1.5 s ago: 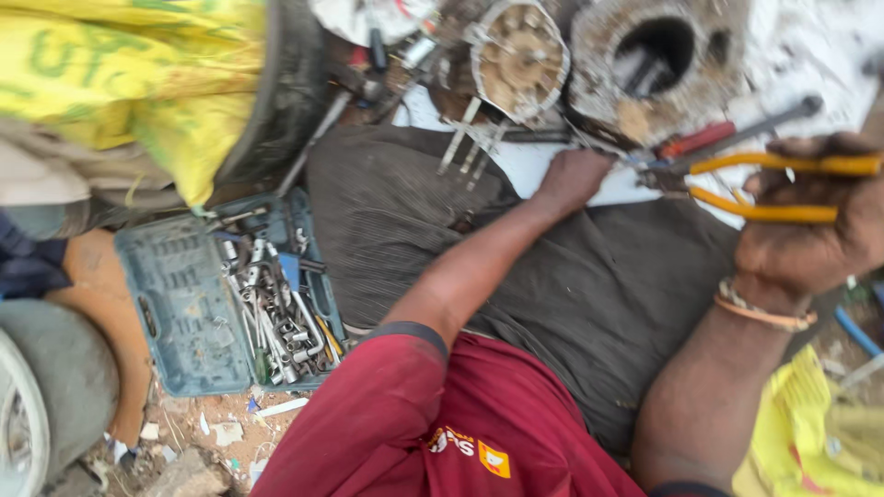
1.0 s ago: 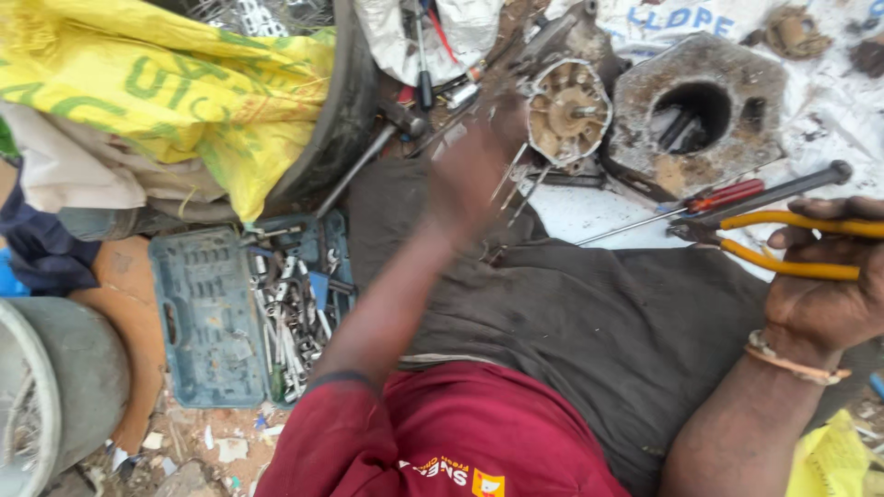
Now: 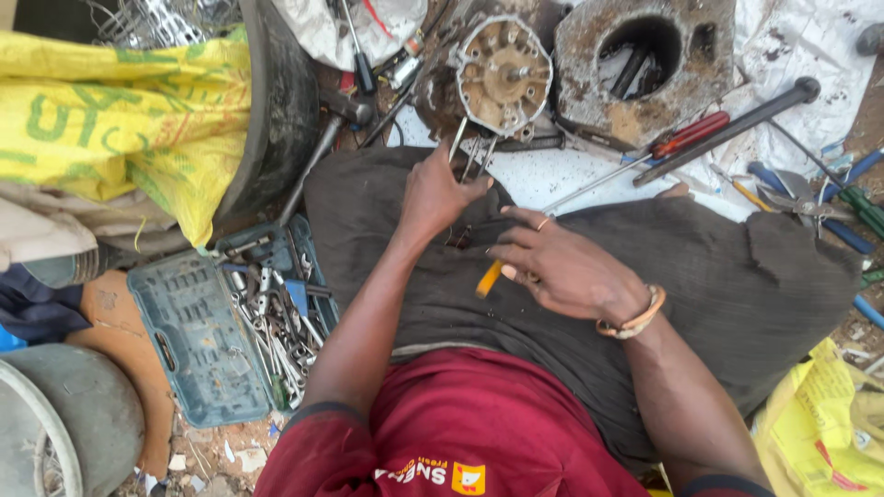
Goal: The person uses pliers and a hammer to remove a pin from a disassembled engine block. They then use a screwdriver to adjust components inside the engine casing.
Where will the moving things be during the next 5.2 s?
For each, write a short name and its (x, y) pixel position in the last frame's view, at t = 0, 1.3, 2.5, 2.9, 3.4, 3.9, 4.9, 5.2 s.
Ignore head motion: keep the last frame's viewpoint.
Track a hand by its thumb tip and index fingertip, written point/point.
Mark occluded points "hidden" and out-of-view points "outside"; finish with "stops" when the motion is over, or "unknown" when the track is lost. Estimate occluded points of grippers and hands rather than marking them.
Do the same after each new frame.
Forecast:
yellow-handled pliers: (500, 262) (552, 251) stops
engine casing with long studs: (486, 72) (455, 57) (490, 48) (493, 41) (522, 10) (518, 9) outside (651, 35)
left hand: (488, 182)/(462, 150) (474, 144)/(458, 158) (437, 47)/(458, 91) (432, 46)/(460, 99) (441, 49)/(454, 72) (460, 90)/(450, 80) (485, 121)/(488, 107) (511, 133)/(502, 98)
right hand: (508, 276)/(484, 249) (484, 272)/(474, 241) (482, 135)/(486, 143) (454, 152)/(489, 133) (581, 80)/(606, 77) (577, 112)/(595, 92) (728, 86)/(771, 46) (733, 139)/(735, 125)

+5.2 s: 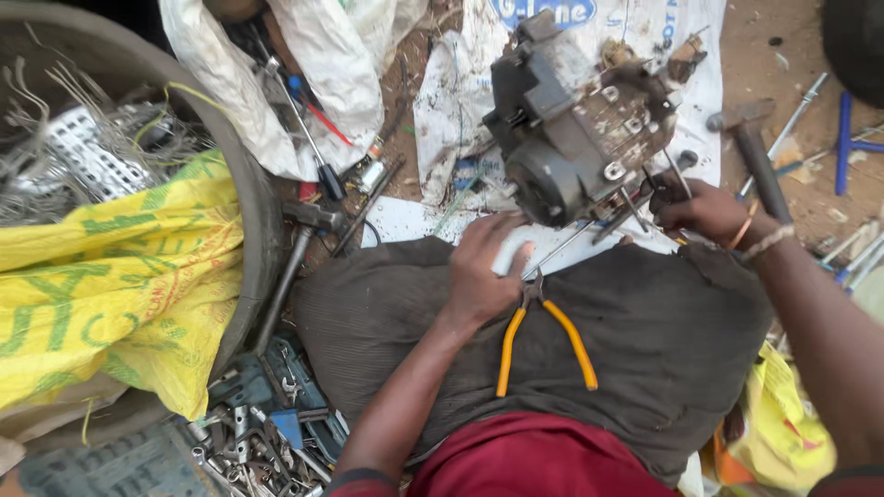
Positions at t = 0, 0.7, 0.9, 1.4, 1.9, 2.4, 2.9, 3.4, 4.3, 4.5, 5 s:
engine casing with long studs: (580, 131) (624, 127) (625, 127) (611, 132) (609, 139) (609, 137) (602, 143) (606, 137) (592, 161) (608, 152) (603, 156)
rusty-headed hammer: (754, 155) (872, 206) (855, 202) (824, 208) outside (824, 202) (814, 210) outside (756, 182) outside (857, 161)
left hand: (527, 244)/(513, 212) (539, 179)/(518, 181) (535, 167)/(523, 173) (525, 167)/(521, 188) (544, 182)/(545, 195) (554, 181)/(552, 190) (558, 189)/(555, 202) (559, 196)/(554, 201) (573, 206)/(561, 215) (574, 215)/(563, 220) (580, 222)/(565, 228)
right hand: (658, 216)/(653, 203) (777, 222)/(815, 214) (781, 232)/(809, 221) (771, 215)/(773, 212) (839, 293)/(830, 287) (785, 210)/(780, 229) (781, 219)/(773, 239) (831, 229)/(802, 263) (744, 200)/(745, 228) outside/(870, 256) (820, 194)/(823, 220)

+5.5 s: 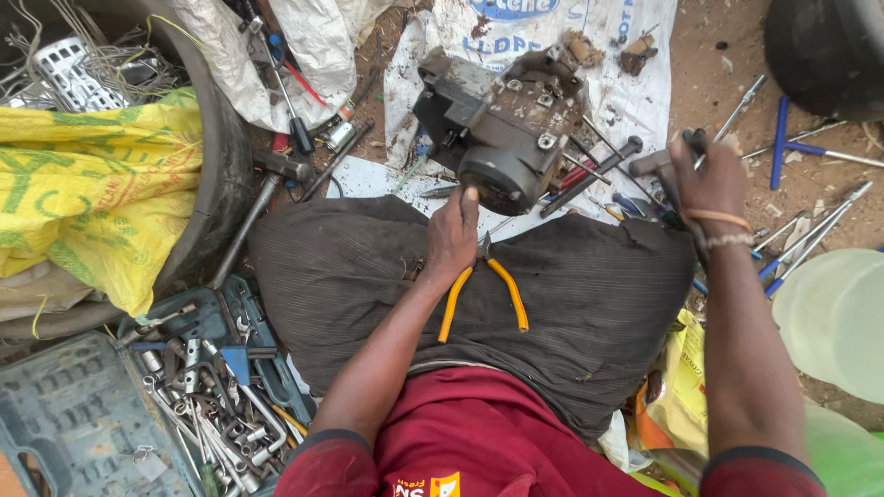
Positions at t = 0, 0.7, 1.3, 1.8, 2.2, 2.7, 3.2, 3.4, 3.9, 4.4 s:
engine casing with long studs: (504, 127) (474, 139) (413, 121) (410, 134) (415, 149) (413, 149) (403, 130) (374, 104) (373, 93) (396, 97)
rusty-headed hammer: (668, 186) (658, 190) (650, 194) stops
left hand: (473, 194)/(475, 198) (415, 191)/(422, 203) (345, 134)/(358, 155) (344, 134)/(364, 151) (338, 170)/(348, 165) (339, 167)/(357, 164) (347, 155)/(371, 151) (333, 148)/(354, 138) (339, 126)/(341, 120) (405, 94)/(394, 89)
right hand: (671, 153)/(691, 161) (513, 73)/(506, 67) (462, 60)/(466, 61) (470, 79)/(476, 72) (519, 180)/(506, 178) (507, 147)/(501, 169) (476, 98)/(493, 127) (443, 67)/(461, 98) (472, 172)/(477, 174) (409, 204)/(443, 181)

